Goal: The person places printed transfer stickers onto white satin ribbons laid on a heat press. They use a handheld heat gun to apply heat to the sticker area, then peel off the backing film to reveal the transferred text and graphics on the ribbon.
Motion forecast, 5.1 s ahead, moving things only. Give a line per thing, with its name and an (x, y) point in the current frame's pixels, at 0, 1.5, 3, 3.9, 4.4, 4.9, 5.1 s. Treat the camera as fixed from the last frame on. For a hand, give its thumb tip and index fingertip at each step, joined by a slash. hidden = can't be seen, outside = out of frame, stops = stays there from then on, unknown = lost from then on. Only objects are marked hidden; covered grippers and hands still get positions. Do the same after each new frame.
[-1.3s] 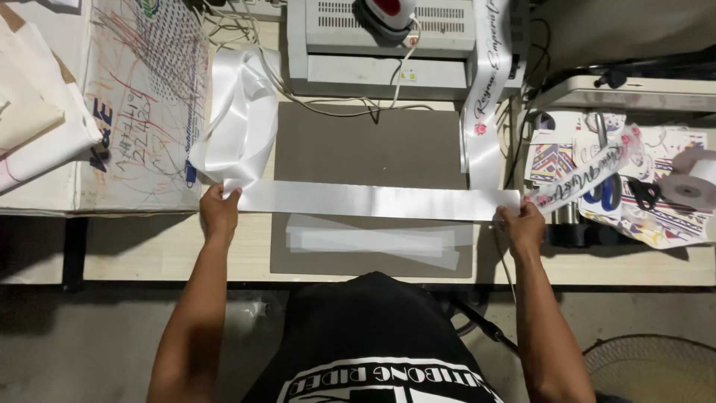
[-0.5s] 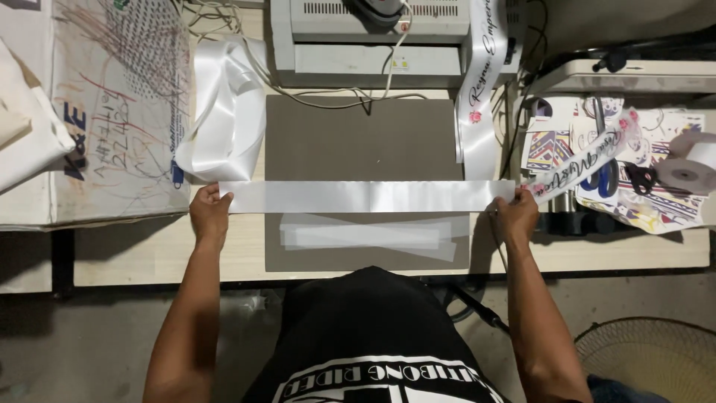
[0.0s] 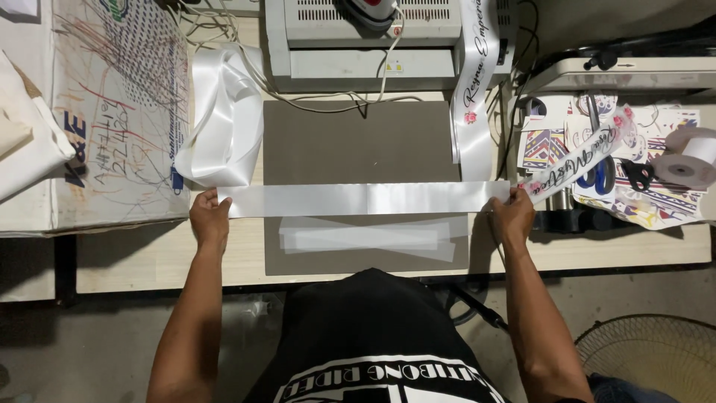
"Rosa Mystica" transfer sticker: (576, 160) (579, 166) (592, 189) (416, 185) (369, 202) stops
left hand: (230, 200)/(221, 192) (294, 194)/(289, 184) (551, 201)/(549, 186) (344, 175)/(346, 172) (290, 207)/(290, 206) (295, 209)/(287, 215) (295, 210)/(286, 214)
right hand: (493, 199)/(506, 194) (558, 177)/(587, 164) (620, 182)/(625, 178) (496, 195)/(493, 195) (434, 201)/(437, 209) (424, 199)/(434, 210) (425, 199)/(436, 207)

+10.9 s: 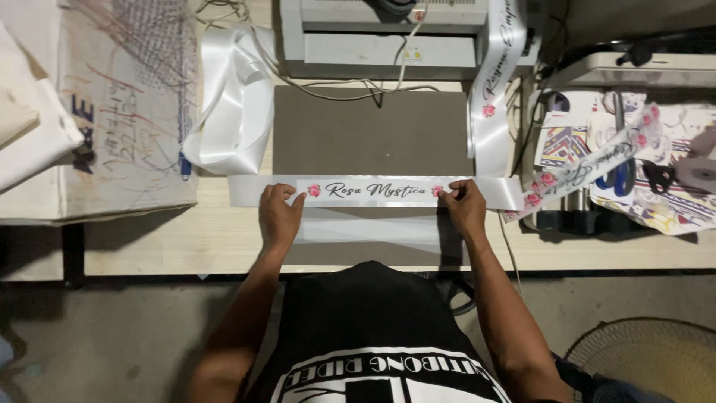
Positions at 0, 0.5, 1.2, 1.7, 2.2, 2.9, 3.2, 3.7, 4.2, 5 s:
white and red mini heat press iron: (393, 4) (393, 4) (393, 4) (393, 4) outside (369, 148) (350, 173) (337, 175) stops
left hand: (304, 196)/(292, 193) (306, 196)/(293, 193) (305, 196)/(292, 193) (306, 195)/(294, 191) (306, 196)/(292, 194) (307, 195)/(297, 190) (305, 190)/(300, 184) (301, 185)/(307, 179) stops
right hand: (441, 193)/(453, 188) (442, 192)/(453, 189) (442, 191)/(453, 188) (462, 129)/(469, 129) outside (362, 171)/(347, 136) (325, 185)/(332, 161) (312, 184)/(323, 164) (309, 175)/(332, 172) (309, 172)/(330, 169)

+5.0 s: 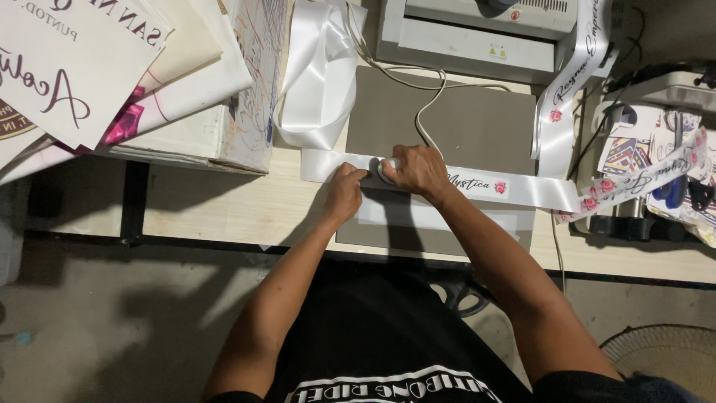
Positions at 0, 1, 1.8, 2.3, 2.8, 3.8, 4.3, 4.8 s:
white and red mini heat press iron: (404, 170) (405, 169) (394, 168) (394, 168) (406, 168) (440, 177) (445, 178) (449, 181)
left hand: (356, 182)/(366, 174) (355, 183)/(363, 178) (348, 190)/(355, 184) (350, 189)/(358, 187) (353, 186)/(360, 179) (351, 195)/(365, 182) (352, 197)/(364, 180) (360, 185)/(364, 176)
right hand: (382, 163)/(399, 163) (386, 163)/(400, 163) (376, 161)/(392, 161) (375, 162)/(388, 160) (386, 163)/(400, 163) (429, 169)/(442, 172) (434, 171)/(444, 173) (438, 173)/(451, 177)

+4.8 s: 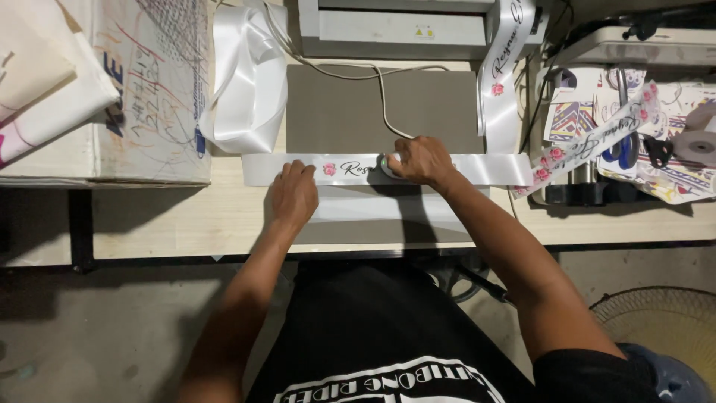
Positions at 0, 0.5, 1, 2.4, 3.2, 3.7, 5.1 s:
white and red mini heat press iron: (406, 163) (414, 166) (438, 159) stops
left hand: (310, 180)/(313, 170) (367, 180)/(369, 166) (425, 166)/(427, 148) (452, 146)/(439, 156) (452, 147)/(437, 159) (458, 148)/(443, 158) (452, 169)/(442, 155)
right hand: (387, 157)/(405, 160) (394, 161)/(408, 159) (446, 135)/(445, 126) (460, 196)/(458, 210) (460, 197)/(461, 214) (460, 196)/(464, 216) (435, 135)/(443, 149)

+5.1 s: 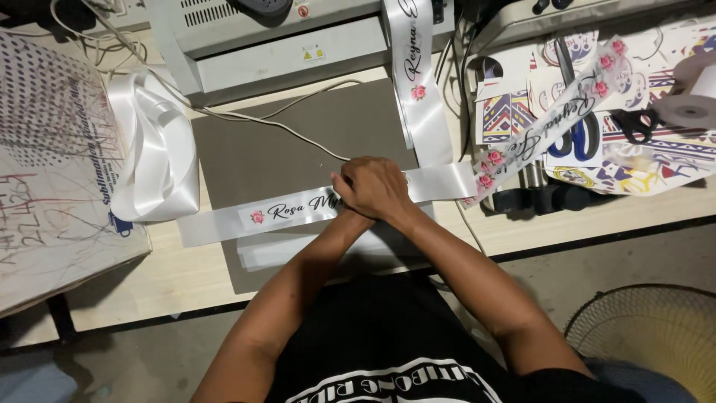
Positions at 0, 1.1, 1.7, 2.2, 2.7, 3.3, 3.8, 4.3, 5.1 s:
white and red mini heat press iron: (367, 188) (369, 188) (366, 197) (378, 196) (377, 196) (374, 202) (359, 203) (347, 203) (373, 200)
left hand: (400, 180)/(388, 165) (400, 179)/(391, 161) (356, 156)/(357, 151) (263, 190)/(271, 174) (253, 198)/(269, 175) (255, 194)/(269, 175) (256, 193)/(270, 173) (256, 194)/(270, 174) (251, 199)/(267, 176)
right hand: (334, 178)/(354, 185) (334, 177)/(352, 183) (374, 170)/(376, 154) (354, 198)/(375, 188) (359, 191)/(378, 191) (355, 195)/(375, 192) (343, 192)/(359, 191) (329, 194)/(345, 195) (355, 189)/(370, 191)

